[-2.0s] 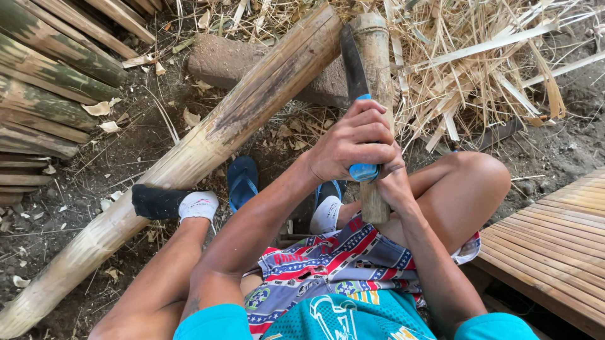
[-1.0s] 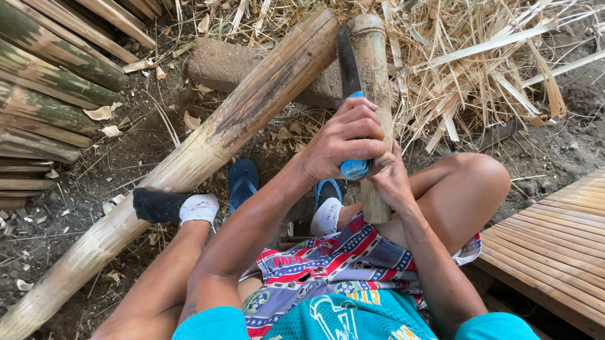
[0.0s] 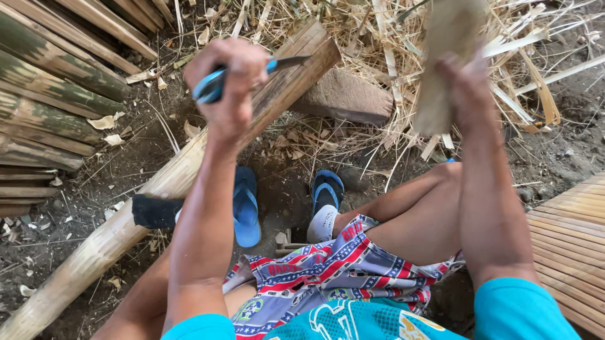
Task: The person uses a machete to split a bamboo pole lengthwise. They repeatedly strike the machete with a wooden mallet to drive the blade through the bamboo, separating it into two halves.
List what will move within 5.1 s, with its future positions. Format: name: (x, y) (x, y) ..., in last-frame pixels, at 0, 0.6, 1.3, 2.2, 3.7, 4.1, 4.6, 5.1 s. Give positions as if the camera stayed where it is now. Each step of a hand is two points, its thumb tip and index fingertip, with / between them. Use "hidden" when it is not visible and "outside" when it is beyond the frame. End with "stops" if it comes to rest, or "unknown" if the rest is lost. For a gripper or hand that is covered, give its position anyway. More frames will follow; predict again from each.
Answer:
machete with blue handle: (257, 70) (201, 88) (207, 87) (105, 134) (204, 103) (375, 117) (371, 118) (351, 103)
wooden club mallet: (450, 52) (367, 66) (248, 127) (300, 100) (346, 123) (388, 130) (388, 134) (452, 97)
left hand: (247, 65)/(255, 74) (193, 61)/(198, 76) (222, 61)/(227, 72) (45, 111)/(61, 120) (250, 81)/(249, 76) (404, 195)/(407, 176) (394, 191)/(403, 172) (384, 151)/(371, 142)
right hand: (434, 57)/(465, 39) (367, 99)/(377, 70) (262, 165)/(272, 124) (310, 138)/(321, 113) (341, 174)/(359, 142) (375, 176)/(382, 161) (375, 183)/(382, 168) (433, 148)/(461, 121)

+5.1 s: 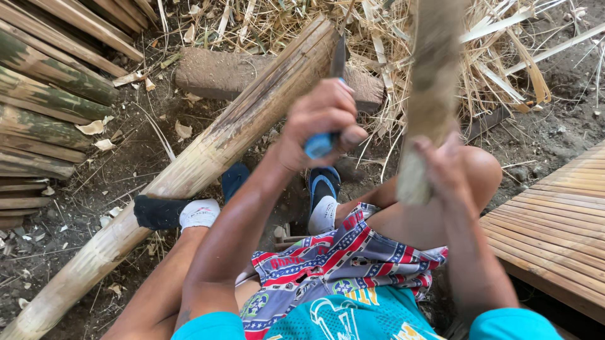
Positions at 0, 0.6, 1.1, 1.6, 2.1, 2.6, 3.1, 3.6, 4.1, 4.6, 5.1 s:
machete with blue handle: (333, 93) (272, 21) (249, 75) (110, 130) (171, 66) (96, 114) (69, 133) (159, 59) (355, 83) (374, 96) (374, 94)
wooden club mallet: (433, 90) (354, 65) (267, 119) (393, 35) (250, 119) (366, 44) (230, 143) (320, 119) (379, 113) (387, 115) (386, 115)
long bamboo pole: (175, 184) (175, 184) (175, 184) (175, 184) (175, 184) (175, 184) (178, 163) stops
left hand: (367, 137)/(355, 130) outside (273, 58)/(267, 69) (52, 119)/(67, 124) (186, 42)/(191, 53) outside/(29, 106) outside/(15, 92) (136, 55)/(156, 52) (383, 151)/(379, 130) (391, 173)/(402, 151) (391, 168)/(398, 149)
right hand: (418, 139)/(443, 112) (357, 113)/(384, 66) (287, 152)/(297, 114) (346, 78)/(363, 63) (260, 160)/(270, 126) (308, 105)/(325, 87) (253, 187)/(262, 148) (323, 167)/(339, 135) (369, 165)/(381, 143) (370, 164)/(388, 135) (372, 166)/(389, 134)

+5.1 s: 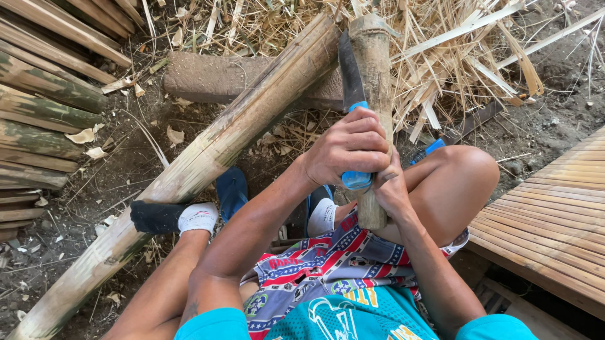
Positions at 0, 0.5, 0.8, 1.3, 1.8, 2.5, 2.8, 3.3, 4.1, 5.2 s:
machete with blue handle: (357, 109) (308, 71) (309, 52) (259, 77) (228, 104) (242, 63) (122, 86) (138, 109) (96, 124) (315, 79)
wooden club mallet: (375, 121) (431, 84) (426, 38) (468, 27) (352, 65) (262, 117) (381, 49) (243, 120) (216, 134) (355, 107)
long bamboo pole: (178, 181) (178, 181) (178, 181) (178, 181) (178, 181) (178, 181) (178, 181) (178, 181) (161, 167) (162, 175)
left hand: (379, 183)/(384, 164) (320, 84)/(317, 90) (355, 33)/(348, 40) (248, 87)/(254, 95) (244, 97)/(243, 104) (259, 39)/(261, 52) (47, 53)/(68, 66) (101, 71)/(107, 75) (40, 90)/(53, 102) (353, 144)/(341, 123)
right hand: (364, 172)/(380, 140) (410, 131)/(439, 98) (418, 38)/(422, 36) (445, 28)/(469, 13) (353, 99)/(361, 81) (273, 153)/(281, 121) (367, 75)/(394, 55) (262, 156)/(270, 132) (237, 176)/(242, 147) (344, 158)/(356, 136)

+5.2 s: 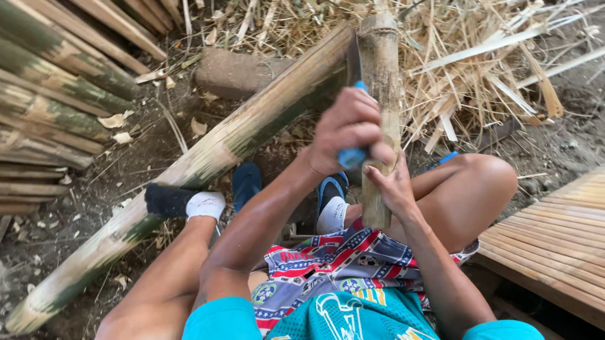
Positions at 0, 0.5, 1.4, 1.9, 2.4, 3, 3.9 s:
machete with blue handle: (356, 93) (388, 111) (357, 93) (241, 67) (200, 71) (146, 103) (347, 84)
wooden club mallet: (381, 121) (391, 133) (466, 66) (479, 63) (274, 110) (225, 139) (383, 116)
left hand: (387, 158)/(378, 136) (412, 185)/(417, 166) (383, 126)/(369, 122) (210, 57)/(219, 70) (192, 32)/(196, 46) (140, 87)/(150, 98) (385, 148)/(398, 131)
right hand: (366, 170)/(379, 149) (379, 181)/(381, 173) (434, 75)/(460, 52) (468, 61)/(501, 37) (288, 145)/(295, 116) (249, 152)/(262, 126) (372, 166)/(387, 141)

